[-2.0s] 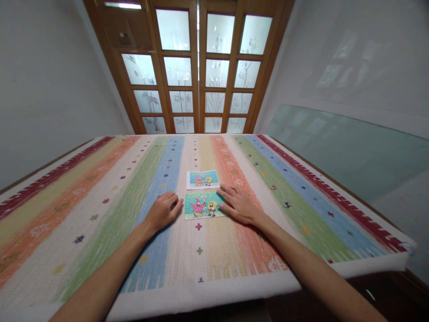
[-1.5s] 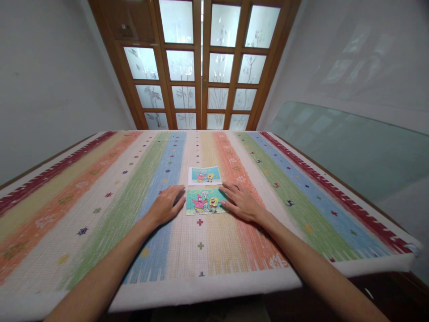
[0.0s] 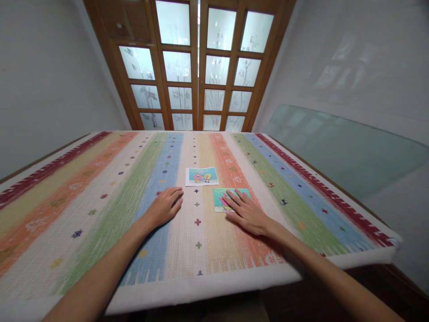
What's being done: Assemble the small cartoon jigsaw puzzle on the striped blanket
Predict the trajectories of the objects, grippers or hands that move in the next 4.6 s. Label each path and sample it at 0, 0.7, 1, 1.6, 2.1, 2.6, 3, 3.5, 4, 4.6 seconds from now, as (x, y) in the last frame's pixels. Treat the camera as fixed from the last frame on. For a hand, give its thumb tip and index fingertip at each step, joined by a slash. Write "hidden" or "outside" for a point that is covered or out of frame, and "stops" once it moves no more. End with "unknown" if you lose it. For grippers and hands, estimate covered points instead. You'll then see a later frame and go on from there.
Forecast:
small cartoon jigsaw puzzle: (233, 199) (236, 177) stops
left hand: (181, 200)/(184, 196) (181, 200)/(184, 196) (181, 200)/(184, 196) (188, 207)/(194, 196) (193, 215)/(198, 200) (193, 219)/(198, 200) stops
right hand: (226, 215)/(220, 198) (232, 189)/(225, 181) (230, 186)/(224, 177) (223, 202)/(215, 188) (213, 218)/(208, 200) stops

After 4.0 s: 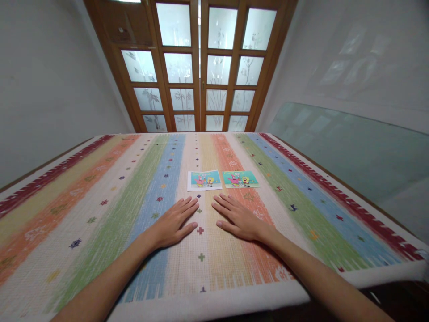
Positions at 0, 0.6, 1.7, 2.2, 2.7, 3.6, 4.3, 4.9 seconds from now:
white-bordered cartoon reference picture: (204, 180) (204, 180) (204, 180) (204, 180) (204, 180) (204, 180) (203, 180) (141, 190)
right hand: (217, 225)/(211, 205) (217, 226)/(211, 206) (217, 226)/(211, 206) (217, 225)/(211, 206) (218, 225)/(211, 206) (217, 225)/(211, 206) (223, 212)/(215, 211) (244, 185)/(243, 178)

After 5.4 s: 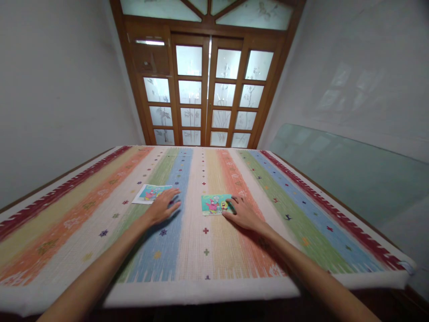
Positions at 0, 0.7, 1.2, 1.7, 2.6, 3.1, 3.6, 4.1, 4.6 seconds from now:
small cartoon jigsaw puzzle: (219, 205) (216, 205) (215, 203) (209, 201) (210, 202) (213, 199) (212, 200) (207, 204) (206, 203)
left hand: (181, 205)/(181, 195) (214, 220)/(211, 196) (213, 217)/(211, 189) (214, 213)/(207, 200) (216, 211)/(213, 194) (214, 205)/(213, 197) (214, 205)/(213, 201) (212, 215)/(214, 194) (208, 200)/(209, 192)
right hand: (224, 212)/(225, 202) (222, 211)/(217, 193) (217, 194)/(220, 193) (211, 194)/(209, 194) (213, 193)/(210, 193) (223, 206)/(220, 201) (216, 200)/(212, 196) (214, 203)/(209, 195) (211, 208)/(206, 196)

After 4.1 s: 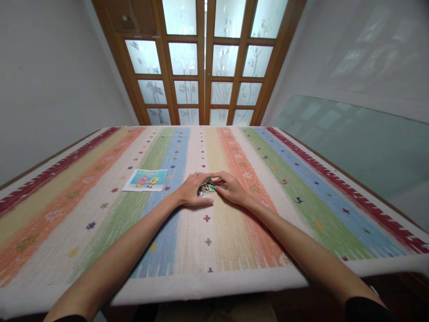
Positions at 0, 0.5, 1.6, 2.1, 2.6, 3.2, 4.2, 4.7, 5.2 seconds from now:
left hand: (213, 200)/(214, 177) (208, 184)/(209, 175) (200, 181)/(206, 175) (204, 186)/(208, 178) (201, 176)/(204, 174) (205, 184)/(210, 178) (206, 180)/(209, 174) (204, 193)/(206, 176) (219, 202)/(215, 178)
right hand: (215, 187)/(209, 178) (212, 192)/(206, 180) (216, 188)/(211, 185) (214, 194)/(208, 182) (218, 187)/(212, 180) (213, 190)/(207, 187) (214, 196)/(209, 184) (215, 187)/(212, 184) (223, 183)/(215, 178)

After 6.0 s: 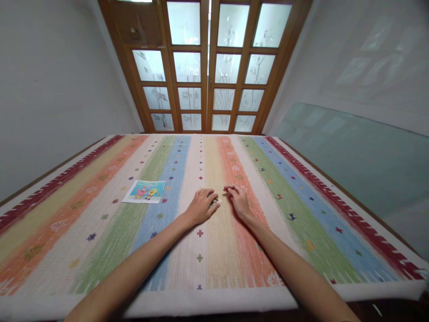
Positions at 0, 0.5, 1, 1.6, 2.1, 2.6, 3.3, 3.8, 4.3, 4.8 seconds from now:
small cartoon jigsaw puzzle: (210, 200) (191, 188) (184, 183) (181, 184) (184, 180) stops
left hand: (219, 205)/(219, 199) (198, 188)/(199, 187) (197, 187)/(194, 175) (196, 187)/(188, 174) (195, 179)/(190, 171) (194, 178)/(193, 172) (193, 176)/(193, 169) (187, 172)/(186, 164) (188, 176)/(189, 173) (191, 176)/(193, 174)

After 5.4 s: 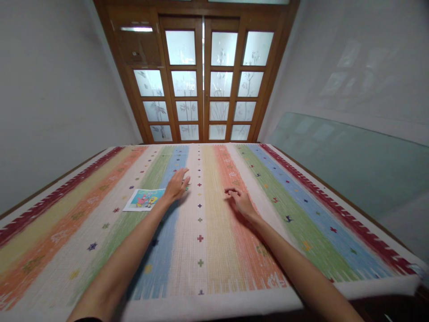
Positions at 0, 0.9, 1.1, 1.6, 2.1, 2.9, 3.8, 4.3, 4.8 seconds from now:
left hand: (187, 178)/(190, 171) (203, 228)/(207, 211) stops
right hand: (230, 192)/(225, 193) (225, 225)/(220, 211) stops

